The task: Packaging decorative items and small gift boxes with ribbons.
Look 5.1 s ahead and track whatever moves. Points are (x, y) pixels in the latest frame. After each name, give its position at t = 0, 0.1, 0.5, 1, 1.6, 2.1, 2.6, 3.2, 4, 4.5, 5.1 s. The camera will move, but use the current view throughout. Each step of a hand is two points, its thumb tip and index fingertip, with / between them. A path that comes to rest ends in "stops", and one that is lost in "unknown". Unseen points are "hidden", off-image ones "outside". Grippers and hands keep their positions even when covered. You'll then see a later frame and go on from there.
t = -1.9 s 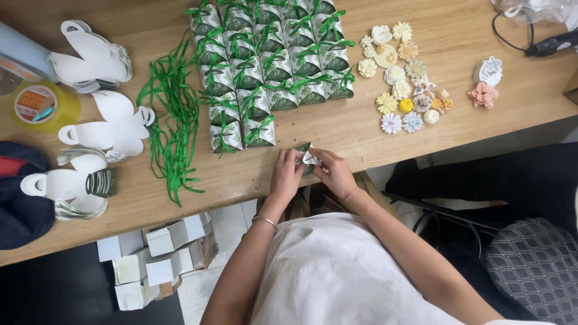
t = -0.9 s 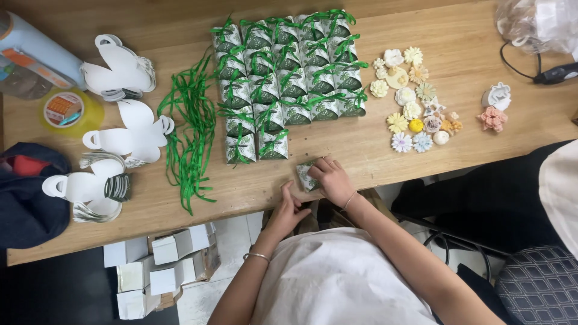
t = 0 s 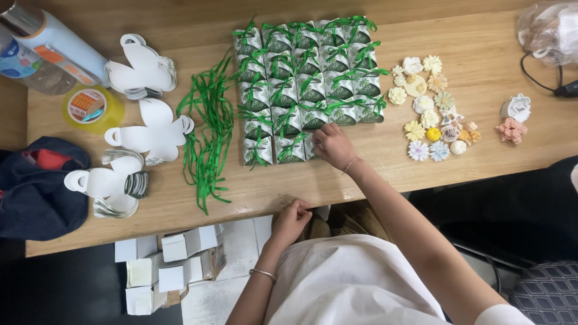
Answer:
green and white gift box: (313, 144) (314, 146) (313, 145) (320, 143) (320, 143) (320, 143) (320, 143) (320, 143) (329, 141) (336, 163) (337, 163)
green ribbon: hidden hidden hidden hidden (217, 162) (316, 202) (327, 195) (325, 177) (338, 174) (345, 178) (346, 175)
left hand: (310, 214)/(307, 209) (308, 214)/(305, 209) (268, 197)/(264, 193) (217, 154)/(211, 152) (213, 154)/(212, 154) (323, 215)/(322, 213) (325, 195)/(322, 194) (279, 188)/(274, 189) (328, 146)/(327, 131) (337, 162)/(335, 151) (334, 160)/(331, 157)
right hand: (317, 146)/(316, 141) (317, 146)/(317, 142) (310, 150)/(310, 142) (325, 175)/(321, 163) (322, 184)/(317, 177) (320, 181)/(314, 173) (329, 179)/(322, 185) (375, 163)/(374, 167) (342, 157)/(341, 153) (342, 161)/(344, 163) (340, 162)/(339, 159)

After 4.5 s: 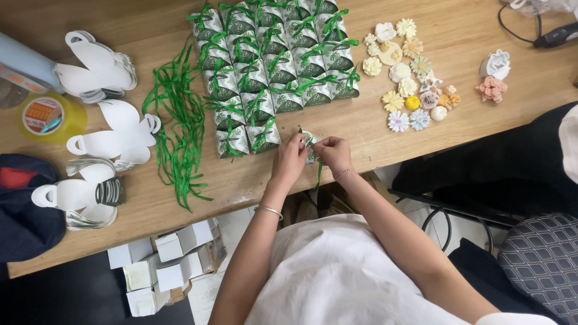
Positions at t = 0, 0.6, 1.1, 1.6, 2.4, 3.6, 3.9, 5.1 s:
green and white gift box: (308, 148) (308, 148) (305, 146) (302, 148) (304, 154) (307, 158) (307, 159) (302, 158)
green ribbon: (319, 162) (319, 160) (305, 143) (311, 144) (310, 142) (314, 139) (311, 139) (304, 155)
left hand: (307, 148)/(304, 137) (304, 146)/(301, 143) (260, 131)/(261, 132) (275, 125)/(276, 120) (297, 135)/(298, 129) (315, 149)/(311, 137) (310, 142)/(307, 142) (298, 144)/(296, 146)
right hand: (314, 146)/(316, 147) (311, 148)/(310, 144) (343, 151)/(340, 151) (344, 147)/(336, 144) (326, 144)/(319, 137) (320, 137)/(314, 143) (317, 138)/(311, 139) (309, 161)/(303, 142)

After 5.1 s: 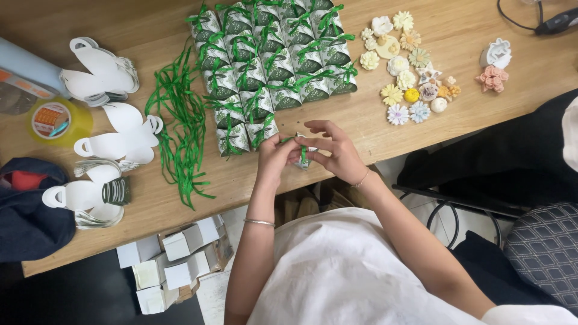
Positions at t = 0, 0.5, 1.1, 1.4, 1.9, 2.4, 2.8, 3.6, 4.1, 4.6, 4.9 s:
green ribbon: (303, 149) (302, 144) (307, 147) (313, 142) (310, 144) (311, 149) (310, 148) (310, 142) stops
left hand: (297, 139)/(295, 141) (270, 142)/(270, 141) (257, 147)/(255, 147) (258, 144)/(255, 149) (308, 154)/(299, 132) (304, 151)/(306, 150) (298, 153)/(292, 156) (308, 148)/(310, 139) (308, 145)/(309, 141) (309, 144)/(306, 142) (309, 144)/(300, 140)
right hand: (308, 154)/(300, 136) (343, 133)/(338, 136) (360, 125)/(358, 126) (366, 123)/(363, 122) (326, 150)/(324, 130) (320, 149)/(324, 147) (324, 148)/(330, 150) (321, 140)/(316, 137) stops

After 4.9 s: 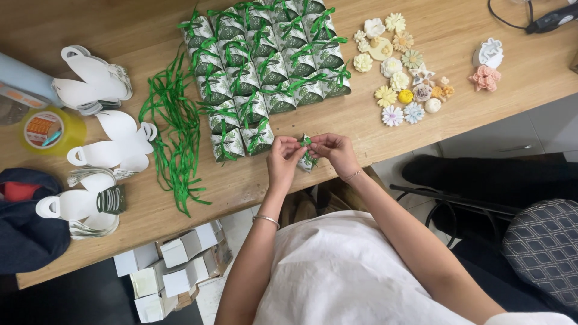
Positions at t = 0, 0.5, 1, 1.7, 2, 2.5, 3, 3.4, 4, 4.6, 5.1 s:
green and white gift box: (306, 156) (307, 157) (308, 156) (308, 152) (307, 152) (305, 150) (303, 147) (299, 146) (277, 132) (272, 133) (283, 145)
green ribbon: (305, 143) (308, 150) (309, 149) (309, 145) (309, 146) (304, 147) (304, 146) (301, 144) (277, 130) (272, 131) (283, 143)
left hand: (305, 148)/(296, 143) (307, 148)/(305, 145) (308, 149)/(307, 145) (304, 146)/(305, 145) (303, 148)/(300, 148) (294, 149)/(290, 151) (291, 147)/(287, 149) (286, 163)/(278, 155) (273, 188)/(272, 185) (273, 159)/(257, 147) (265, 186)/(264, 181)
right hand: (315, 146)/(312, 141) (312, 149)/(309, 143) (314, 148)/(315, 141) (313, 147)/(315, 147) (318, 145)/(319, 145) (322, 143)/(324, 140) (321, 144)/(322, 141) (323, 149)/(317, 128) (288, 128)/(285, 125) (282, 132)/(278, 124) (290, 152)/(288, 130)

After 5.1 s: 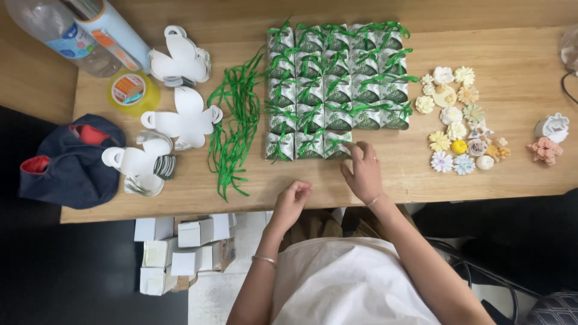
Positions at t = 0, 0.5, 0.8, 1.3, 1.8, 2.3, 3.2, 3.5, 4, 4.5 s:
small printed wrapper bag: hidden hidden hidden hidden outside outside (376, 162) (377, 191) (370, 208) (377, 164)
left hand: (309, 191)/(309, 187) (349, 121)/(348, 91) (441, 21)/outside outside outside outside (373, 157)/(375, 149) (378, 182)/(381, 174) (377, 181)/(374, 173) (391, 178)/(384, 176)
right hand: (342, 166)/(347, 144) (402, 87)/(437, 51) outside outside outside (500, 43)/(512, 28) (413, 166)/(440, 140) (385, 174)/(382, 165) (379, 181)/(383, 170) (393, 170)/(399, 167)

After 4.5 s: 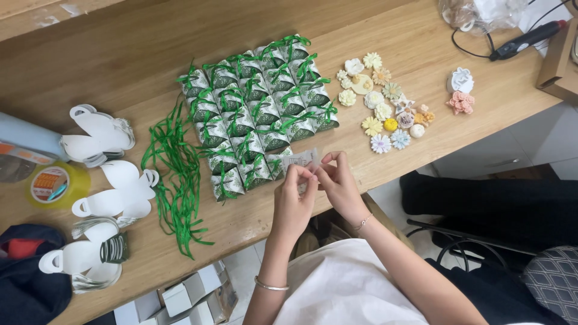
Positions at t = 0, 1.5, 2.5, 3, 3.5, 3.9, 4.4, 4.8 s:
small printed wrapper bag: (301, 167) (297, 186) (300, 177) (296, 184) (297, 194) (290, 198) stops
cream flower ornament: (347, 97) (347, 97) (354, 93) (341, 101) (324, 124) (309, 132) (313, 142) (315, 138)
left hand: (315, 176)/(309, 176) (307, 201)/(287, 163) (310, 188)/(293, 157) (309, 193)/(289, 163) (310, 202)/(287, 173) (304, 206)/(280, 181) stops
right hand: (319, 167)/(324, 161) (357, 109)/(358, 105) (357, 96)/(361, 91) (350, 101)/(345, 89) (330, 124)/(323, 112) (327, 131)/(309, 113) (330, 140)/(308, 130) (331, 132)/(304, 121)

